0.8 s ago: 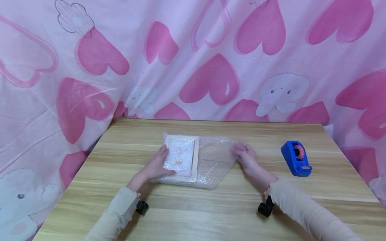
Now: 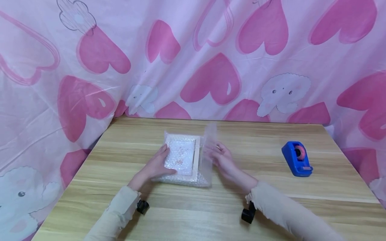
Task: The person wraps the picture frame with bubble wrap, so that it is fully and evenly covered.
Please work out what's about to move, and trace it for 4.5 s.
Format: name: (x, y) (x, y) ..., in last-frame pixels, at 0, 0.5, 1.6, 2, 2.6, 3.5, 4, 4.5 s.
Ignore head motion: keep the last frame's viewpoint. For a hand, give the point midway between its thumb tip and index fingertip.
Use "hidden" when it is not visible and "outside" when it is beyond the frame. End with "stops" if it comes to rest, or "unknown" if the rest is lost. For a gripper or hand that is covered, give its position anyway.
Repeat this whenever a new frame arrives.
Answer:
bubble wrap sheet: (188, 159) (181, 159) stops
right hand: (211, 148) (190, 151) (182, 159) (189, 152) (185, 157) (185, 157) (202, 150) (279, 151)

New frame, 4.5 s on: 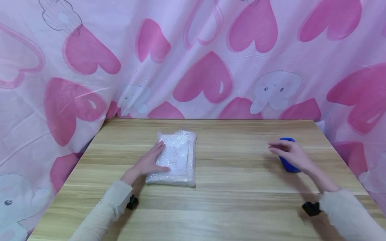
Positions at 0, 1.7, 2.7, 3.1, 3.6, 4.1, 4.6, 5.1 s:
strip of clear tape: hidden (304, 168) (302, 169) (301, 173) (298, 172) (282, 167) (213, 147) (170, 154)
right hand: (272, 148) (310, 174) (305, 170) (304, 169) (301, 170) (281, 167) (213, 145) (170, 152)

